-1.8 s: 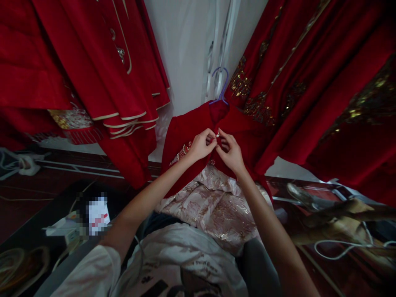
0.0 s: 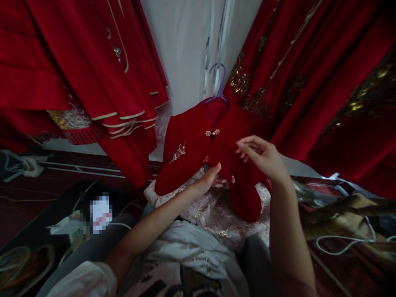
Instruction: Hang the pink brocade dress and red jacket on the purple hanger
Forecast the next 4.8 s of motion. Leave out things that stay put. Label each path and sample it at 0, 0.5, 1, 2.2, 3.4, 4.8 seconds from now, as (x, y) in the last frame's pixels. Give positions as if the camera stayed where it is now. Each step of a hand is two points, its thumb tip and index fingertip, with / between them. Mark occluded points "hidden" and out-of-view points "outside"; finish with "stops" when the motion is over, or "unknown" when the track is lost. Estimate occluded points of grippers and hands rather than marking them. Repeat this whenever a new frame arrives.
left hand: (217, 161)/(229, 181) (198, 154)/(205, 149) (189, 151)/(181, 144) (187, 151)/(185, 147) (195, 175)/(194, 171) (195, 171)/(194, 169)
right hand: (240, 145)/(238, 145) (211, 157)/(214, 149) (209, 157)/(210, 152) (198, 145)/(195, 142) (201, 170)/(201, 163) (198, 168)/(197, 163)

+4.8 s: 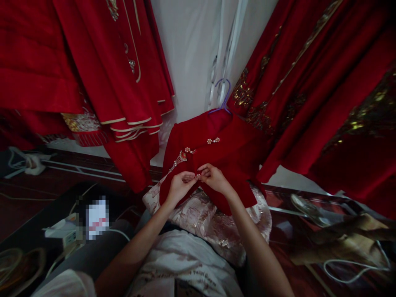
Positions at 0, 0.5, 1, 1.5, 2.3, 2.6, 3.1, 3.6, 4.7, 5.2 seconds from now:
red jacket: (213, 152) (213, 154) (213, 154) (214, 155) (213, 154) (215, 155) (215, 154) (214, 153) (215, 153) (224, 151)
left hand: (197, 178)/(196, 175) (195, 179)/(195, 176) (191, 180)/(193, 178) (195, 181)/(196, 179) (200, 180)/(199, 181) (192, 155)/(193, 151) (194, 155)/(196, 154) (202, 146)/(204, 147) (215, 141)/(213, 140) (190, 138)/(188, 139)
right hand: (200, 175)/(199, 170) (199, 175)/(199, 171) (215, 176)/(215, 174) (205, 180)/(204, 177) (201, 184)/(202, 176) (206, 182)/(204, 176) (207, 182)/(208, 176) (205, 184)/(207, 177) (202, 176)/(206, 169) (210, 133)/(232, 125)

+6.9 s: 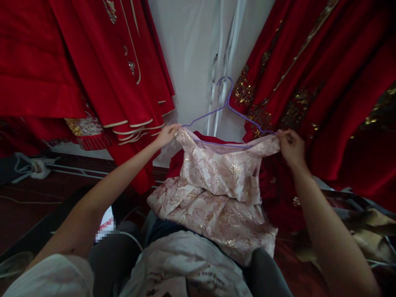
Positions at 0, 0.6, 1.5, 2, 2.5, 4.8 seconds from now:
left hand: (179, 125)/(181, 132) (203, 150)/(204, 154) (213, 160)/(212, 161) (225, 163)/(222, 165) (182, 132)/(182, 134) (183, 143)/(181, 141)
right hand: (279, 133)/(278, 136) (291, 148)/(286, 153) (289, 151)/(284, 154) (261, 122)/(260, 124) (262, 128)/(264, 131) (258, 130)/(263, 132)

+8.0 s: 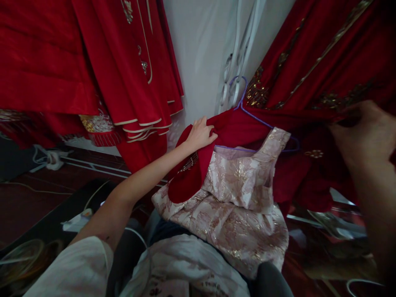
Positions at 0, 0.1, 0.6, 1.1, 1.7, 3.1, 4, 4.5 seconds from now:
red jacket: (238, 134) (238, 134) (235, 142) (233, 139) (236, 145) (232, 156) stops
left hand: (214, 133)/(212, 131) (214, 134)/(211, 132) (214, 135)/(211, 133) (211, 134)/(209, 133) (212, 150)/(214, 143) (222, 151)/(224, 148) (228, 151)/(228, 150) (230, 149)/(231, 149)
right hand: (326, 118)/(344, 110) (309, 134)/(324, 129) (276, 164)/(271, 139) (251, 146)/(254, 141) (238, 152)/(240, 149) (232, 145)/(228, 140) (231, 148)/(229, 140) (232, 150)/(236, 140)

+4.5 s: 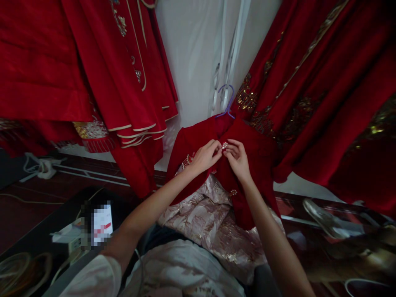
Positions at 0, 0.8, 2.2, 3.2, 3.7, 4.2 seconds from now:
left hand: (222, 152)/(223, 152) (205, 161)/(208, 167) (195, 160)/(194, 155) (196, 158)/(196, 155) (195, 160)/(196, 157) (186, 171)/(186, 170)
right hand: (224, 153)/(228, 143) (212, 175)/(214, 165) (199, 159)/(198, 151) (200, 157)/(199, 154) (200, 157)/(199, 154) (216, 173)/(214, 172)

